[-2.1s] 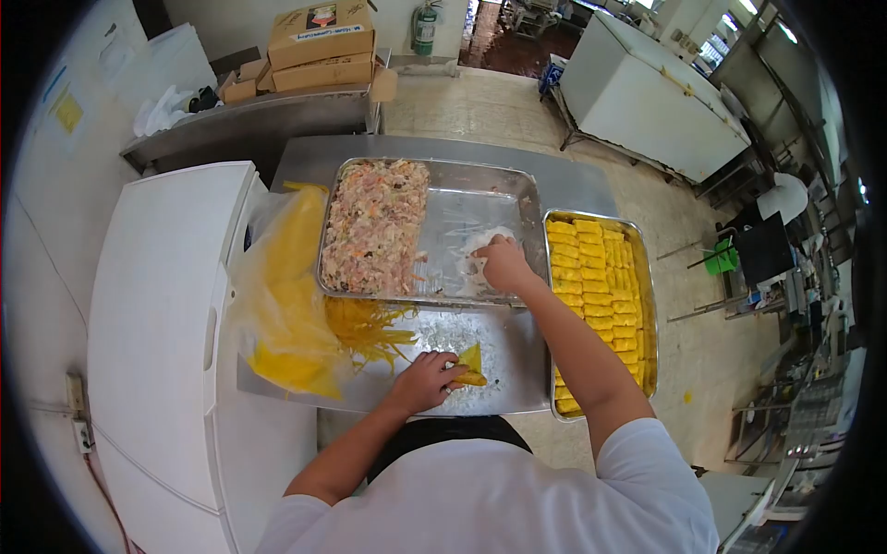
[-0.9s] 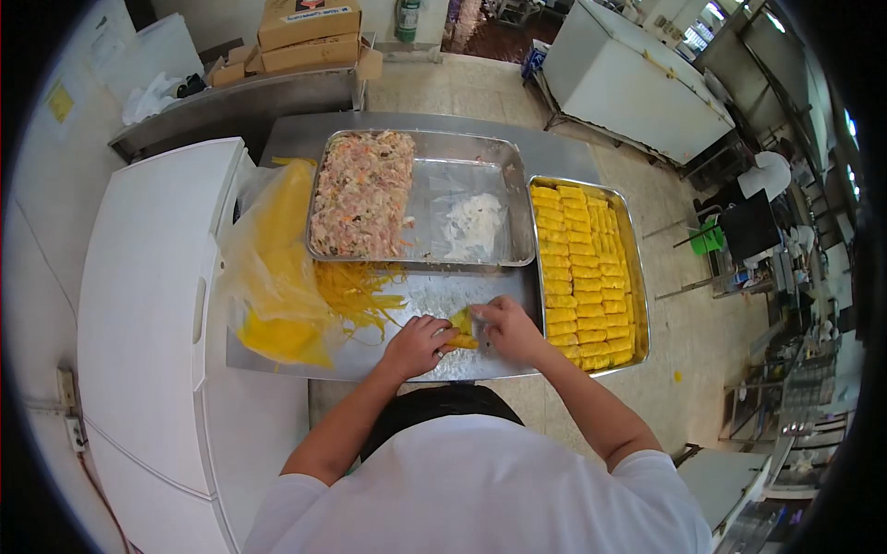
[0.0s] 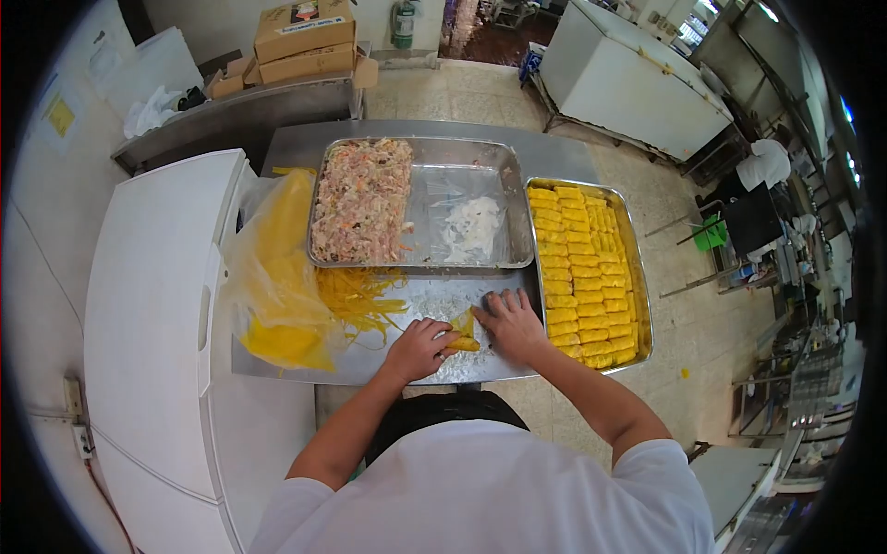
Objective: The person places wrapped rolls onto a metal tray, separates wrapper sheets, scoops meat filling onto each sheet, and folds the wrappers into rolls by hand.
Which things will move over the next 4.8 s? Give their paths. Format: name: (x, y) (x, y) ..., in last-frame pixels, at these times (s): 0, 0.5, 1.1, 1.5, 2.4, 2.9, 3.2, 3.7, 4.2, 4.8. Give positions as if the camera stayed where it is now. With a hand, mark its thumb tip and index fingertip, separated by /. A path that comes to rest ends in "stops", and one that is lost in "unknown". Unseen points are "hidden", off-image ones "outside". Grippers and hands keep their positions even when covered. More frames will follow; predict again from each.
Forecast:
yellow wrapped roll: (462, 341) (458, 333) (468, 310) (455, 312) (607, 243) (609, 246) hidden hidden hidden hidden
left hand: (453, 353)/(457, 335) (453, 342)/(455, 327) (455, 314)/(458, 297) (436, 321)/(432, 303) (477, 337)/(465, 320) (477, 339)/(465, 321) (475, 341)/(462, 323) (340, 357)/(330, 347) (290, 356)/(280, 339) (294, 358)/(286, 355)
right hand: (494, 327)/(475, 308) (469, 344)/(470, 331) (474, 325)/(486, 292) (465, 323)/(458, 299) (608, 245)/(599, 237) (601, 242)/(612, 241) (602, 227)/(613, 219) (392, 332)/(393, 318) (328, 333)/(326, 310) (326, 344)/(316, 324)

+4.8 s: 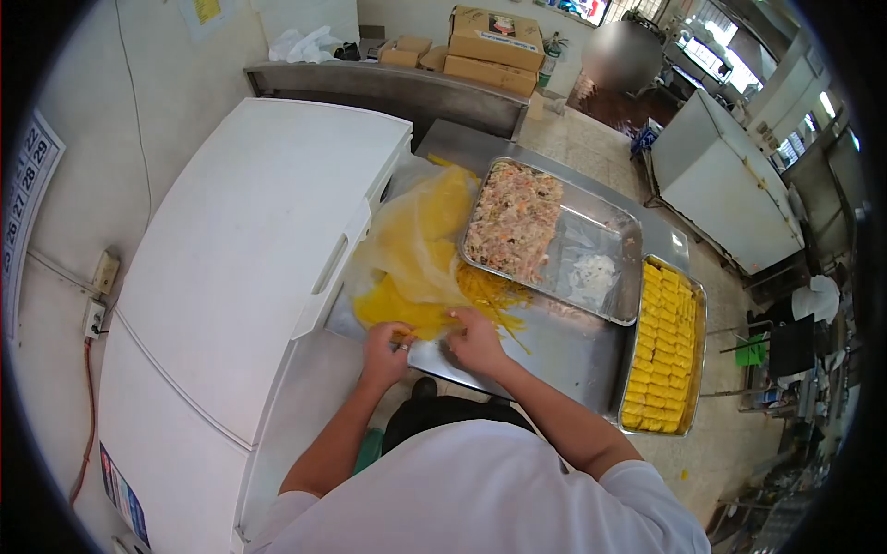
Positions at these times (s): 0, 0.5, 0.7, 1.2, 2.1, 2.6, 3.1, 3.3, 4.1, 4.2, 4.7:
yellow triangular wrapper sheet: (412, 313) (385, 294) (361, 293) (292, 272) (525, 347) (501, 344) (466, 368) (494, 375) (547, 367) stops
thin yellow wrapper strip: hidden hidden hidden hidden (550, 321) (591, 322) (505, 315) hidden hidden hidden hidden
left hand: (413, 338)/(406, 332) (352, 287)/(354, 285) (311, 270)/(320, 272) (232, 263)/(243, 253) (533, 327)/(530, 314) (492, 323)/(491, 320) (482, 378)/(476, 364) (512, 383)/(508, 373) (534, 350)/(535, 320) (531, 351)/(539, 325) (522, 385)/(531, 368)
right hand: (455, 336)/(449, 314) (452, 330)/(447, 315) (453, 332)/(450, 319) (446, 336)/(452, 323) (547, 322)/(541, 325) (616, 321)/(614, 320) (517, 295)/(511, 292) (534, 341)/(524, 336) (582, 381)/(584, 379) (584, 385)/(588, 379) (568, 355)/(568, 339)

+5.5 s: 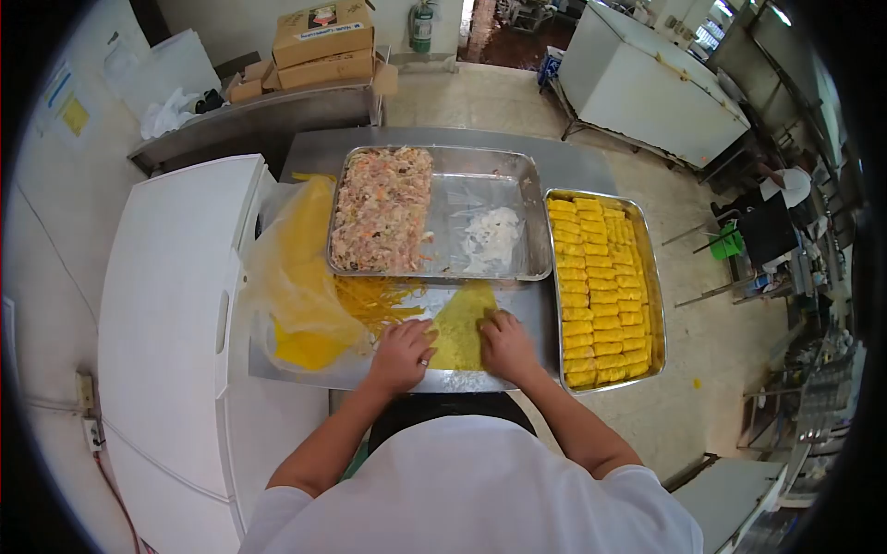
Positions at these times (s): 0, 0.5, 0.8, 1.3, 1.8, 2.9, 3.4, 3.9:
portion of meat filling: hidden hidden hidden hidden (429, 221) (424, 265) (431, 261) (436, 276)
left hand: (429, 356)/(429, 336) (439, 368)/(442, 352) (438, 366)/(441, 350) stops
right hand: (489, 341)/(482, 325) (463, 232)/(459, 217) (427, 171)/(421, 170) (419, 207)/(423, 212) (433, 211)/(434, 211) (430, 265)/(429, 270) (424, 259)/(423, 263) (432, 265)/(427, 272)

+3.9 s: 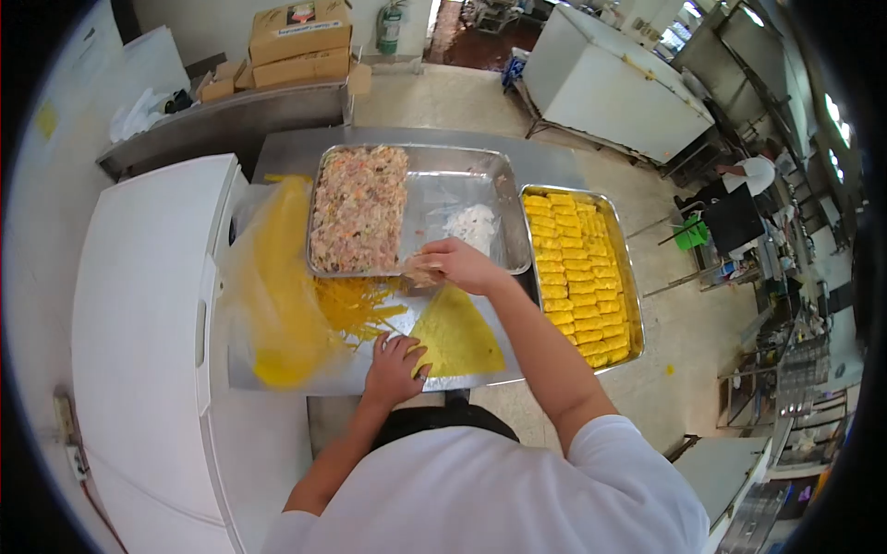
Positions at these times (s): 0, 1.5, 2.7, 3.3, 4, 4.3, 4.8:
portion of meat filling: (423, 273) (458, 350) stops
small pinch of meat filling: hidden hidden (404, 255) (416, 257) (471, 346) hidden hidden
right hand: (418, 262)/(413, 269) (479, 344)/(475, 337) (403, 253)/(399, 256) (418, 254)/(420, 258) (472, 339)/(474, 337) (489, 274)/(483, 279) (425, 261)/(421, 247)

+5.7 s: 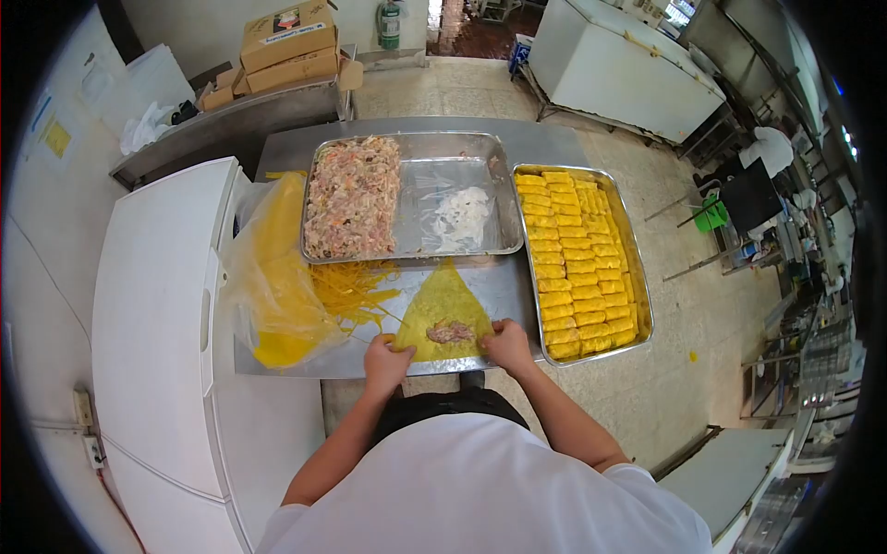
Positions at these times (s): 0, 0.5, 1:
small bit of meat filling: hidden (398, 240) (387, 255)
right hand: (488, 336)/(493, 331) (399, 236)/(400, 231) (392, 257)/(396, 258)

